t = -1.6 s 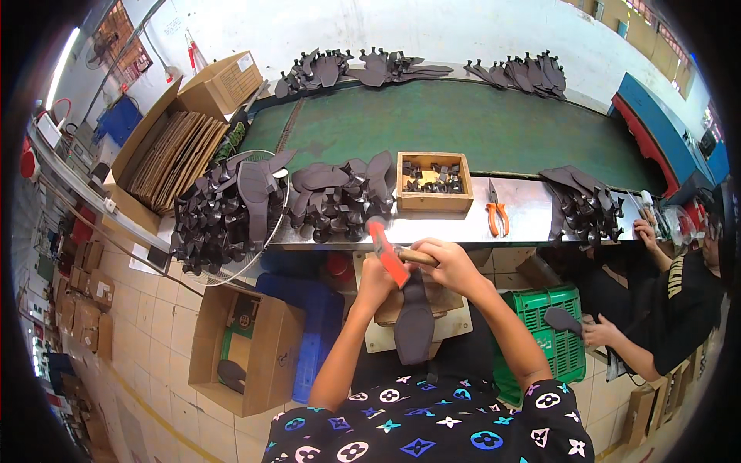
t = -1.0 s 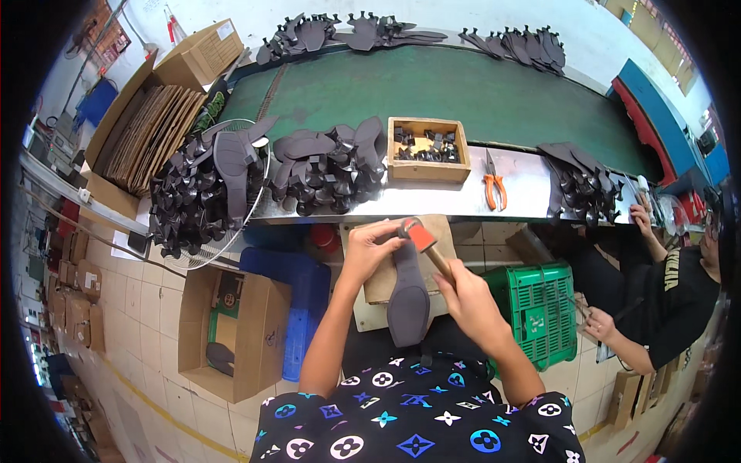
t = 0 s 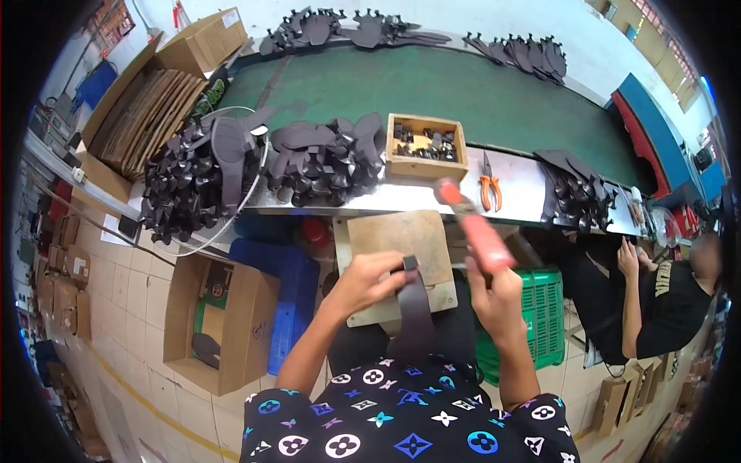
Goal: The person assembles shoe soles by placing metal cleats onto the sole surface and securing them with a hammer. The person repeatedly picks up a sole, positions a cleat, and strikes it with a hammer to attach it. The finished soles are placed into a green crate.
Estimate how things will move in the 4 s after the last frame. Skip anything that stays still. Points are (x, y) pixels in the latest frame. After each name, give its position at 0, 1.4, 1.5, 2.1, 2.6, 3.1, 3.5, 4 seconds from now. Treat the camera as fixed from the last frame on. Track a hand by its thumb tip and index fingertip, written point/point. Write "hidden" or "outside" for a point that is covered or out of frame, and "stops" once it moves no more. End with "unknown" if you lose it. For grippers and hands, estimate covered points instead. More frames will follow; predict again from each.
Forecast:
red-headed hammer with wooden handle: (477, 237) (404, 271) (404, 271) (404, 271) (404, 271) (428, 272) (488, 323) (489, 315)
black heeled shoe sole: (413, 313) (429, 438) (431, 374) (232, 147) hidden hidden hidden hidden
left hand: (407, 277)/(412, 265) (450, 413)/(449, 404) (420, 341)/(419, 330) (254, 173)/(239, 170) (379, 200)/(352, 152) (372, 230)/(340, 198) (416, 178)/(414, 166) (417, 132)/(411, 130)
right hand: (468, 266)/(471, 246) (482, 411)/(466, 378) (479, 367)/(466, 322) (536, 242)/(537, 242) (491, 171)/(479, 169) (437, 299)/(451, 291) (473, 329)/(474, 341) (482, 321)/(482, 326)

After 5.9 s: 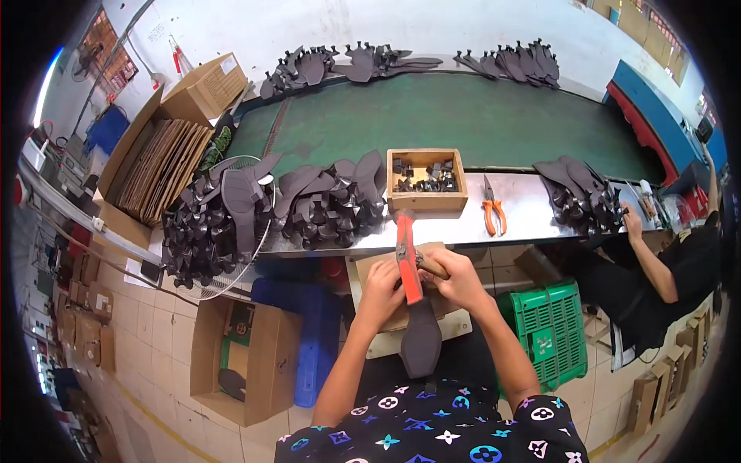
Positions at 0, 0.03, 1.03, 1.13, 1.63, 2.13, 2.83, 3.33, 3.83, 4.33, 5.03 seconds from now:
red-headed hammer with wooden handle: (418, 262) (417, 261) (446, 293) (442, 296) (565, 359) (443, 294) (417, 292) stops
black heeled shoe sole: (420, 330) (420, 328) (420, 327) (420, 324) (419, 329) (422, 324) (435, 383) (437, 332) (449, 380) (442, 402) (251, 186)
left hand: (412, 281)/(409, 267) (413, 281)/(409, 267) (408, 281)/(412, 266) (409, 281)/(413, 265) (420, 297)/(381, 244) (420, 297)/(395, 246) (440, 352)/(435, 365) (459, 322)/(468, 322) (444, 346)/(455, 352) (460, 371)/(465, 388) (270, 204)/(252, 199)
right hand: (427, 275)/(424, 261) (426, 275)/(423, 260) (451, 320)/(452, 297) (448, 318)/(449, 295) (487, 352)/(494, 321) (455, 316)/(460, 301) (440, 325)/(420, 312) (445, 302)/(434, 306) (449, 318)/(432, 323) (478, 341)/(441, 363) (539, 278)/(532, 272)

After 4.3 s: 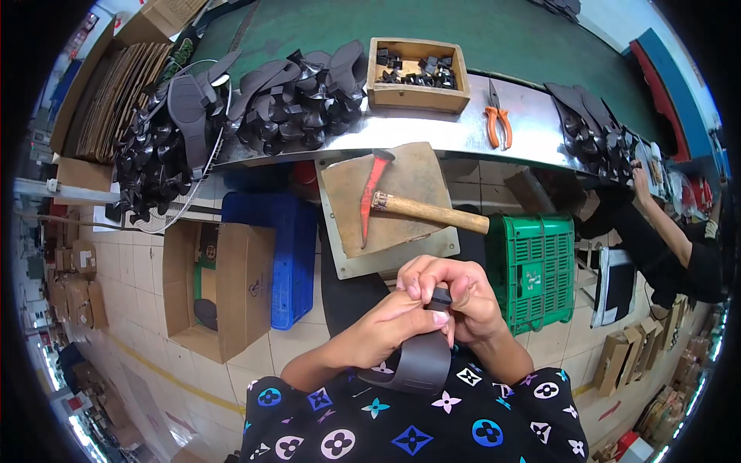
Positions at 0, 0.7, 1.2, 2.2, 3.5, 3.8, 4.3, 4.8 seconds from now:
red-headed hammer with wooden handle: (405, 207) (405, 207) (405, 207) (504, 231) (523, 202) (530, 245) (436, 146) (389, 165)
black heeled shoe sole: (421, 359) (199, 93) (209, 78) hidden hidden hidden hidden hidden
black heeled shoe sole: hidden hidden (585, 122) (376, 248) (414, 273) (414, 273) (373, 230) (394, 241)
small black heel cleat: hidden hidden hidden hidden (465, 201) (459, 267) (396, 173) (375, 175)
left hand: (445, 315)/(449, 335) (221, 110)/(202, 108) (224, 108)/(197, 101) (380, 188)/(357, 151) (467, 222)/(455, 184) (449, 280)/(454, 260) (373, 167)/(351, 144) (382, 184)/(378, 164)
right hand: (473, 284)/(422, 304) (541, 207)/(533, 198) (573, 107)/(573, 111) (490, 252)/(491, 263) (490, 221)/(472, 197) (469, 275)/(460, 254) (405, 191)/(402, 175) (387, 182)/(383, 164)

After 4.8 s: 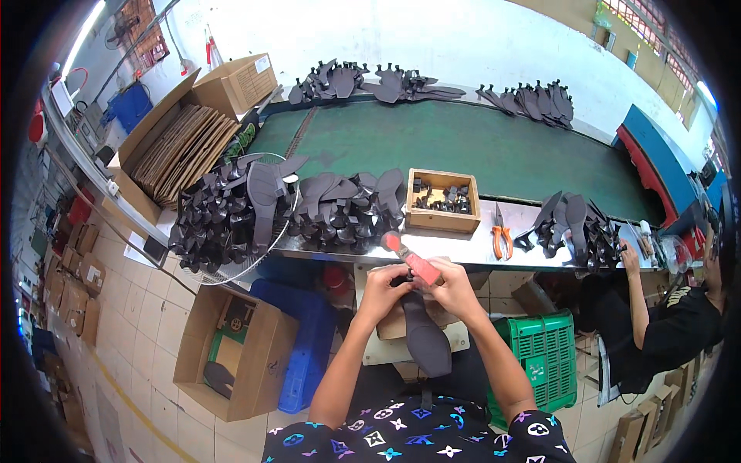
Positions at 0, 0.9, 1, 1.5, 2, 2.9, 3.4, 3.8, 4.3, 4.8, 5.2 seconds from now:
red-headed hammer with wooden handle: (421, 270) (444, 292) (436, 291) (437, 301) (441, 284) (441, 309) stops
black heeled shoe sole: (421, 326) (423, 329) (422, 329) (424, 333) (426, 331) (439, 411) (411, 242) (280, 186) (278, 178) hidden hidden
black heeled shoe sole: hidden hidden hidden hidden hidden (544, 223) (544, 223) (544, 223) (543, 220) (475, 275) (336, 179)
left hand: (414, 285)/(412, 269) (409, 285)/(413, 271) (411, 286)/(410, 265) (415, 297)/(393, 253) (409, 300)/(414, 285) (467, 397)/(475, 408) (341, 213)/(347, 214) (299, 203)/(285, 202) (300, 213)/(273, 195) (464, 264)/(456, 214) (276, 165)/(273, 171)
right hand: (419, 282)/(417, 268) (447, 314)/(453, 308) (443, 313)/(450, 308) (445, 324)/(452, 314) (449, 306)/(457, 295) (480, 392)/(466, 372) (506, 329)/(498, 318) (533, 313)/(525, 311) (527, 238)/(537, 213) (453, 255)/(450, 250) (500, 290)/(490, 289)

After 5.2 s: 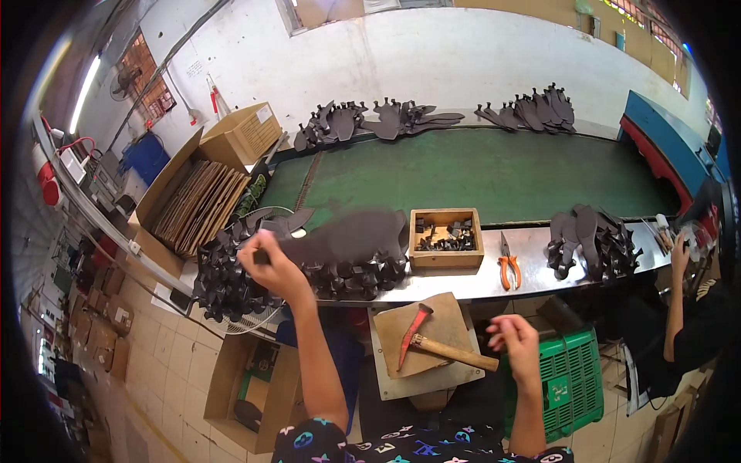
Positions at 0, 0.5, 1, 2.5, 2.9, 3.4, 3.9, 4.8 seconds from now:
black heeled shoe sole: (330, 241) (324, 239) (240, 229) (457, 460) outside outside outside (445, 449)
left hand: (278, 231)/(277, 235) (333, 254)/(308, 234) (212, 265)/(179, 257) (470, 435)/(491, 418) (447, 454)/(466, 457) (464, 462)/outside outside (466, 429)/(485, 445)
right hand: (504, 323)/(494, 323) (552, 334)/(543, 336) (542, 325)/(533, 327) (492, 430)/(475, 409) (495, 431)/(468, 410) (490, 459)/(481, 436) outside/(497, 455) (495, 403)/(458, 409)

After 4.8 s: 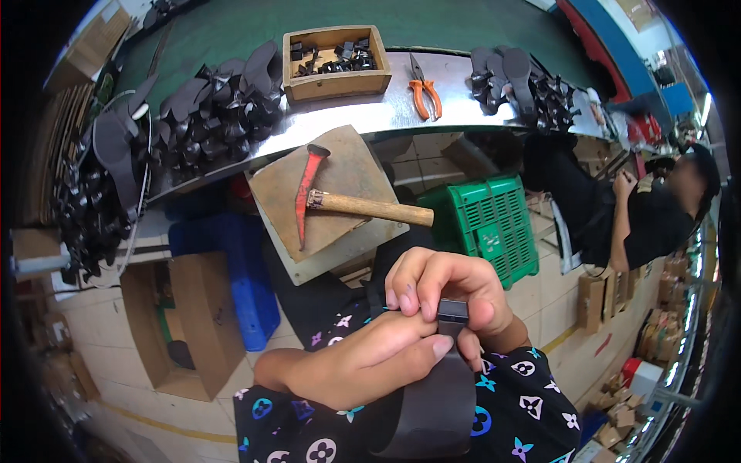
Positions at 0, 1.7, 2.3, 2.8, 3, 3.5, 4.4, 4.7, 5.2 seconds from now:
red-headed hammer with wooden handle: (347, 205) (347, 205) (347, 205) (347, 205) (347, 205) (381, 205) (467, 221) (505, 190) (485, 191)
black heeled shoe sole: (435, 405) (117, 72) (121, 125) hidden hidden hidden hidden hidden hidden
black heeled shoe sole: hidden hidden (489, 74) (431, 17) (309, 130) (306, 247) (335, 229) stops
small black heel cleat: hidden hidden hidden hidden hidden hidden (324, 59) (369, 71) (411, 223)
left hand: (445, 348)/(474, 359) (104, 113)/(104, 127) (125, 142)/(109, 150) (337, 101)/(304, 19) (310, 114)/(287, 62) (274, 202)/(268, 160) (321, 63)/(318, 61) (361, 71)/(360, 67) (401, 229)/(395, 202)
right hand: (498, 313)/(421, 315) (492, 179)/(469, 172) (470, 78)/(484, 72) (412, 11)/(404, 8) (361, 120)/(341, 79) (420, 233)/(432, 221) (442, 233)/(436, 223) (467, 208)/(455, 194) (425, 232)/(417, 212)

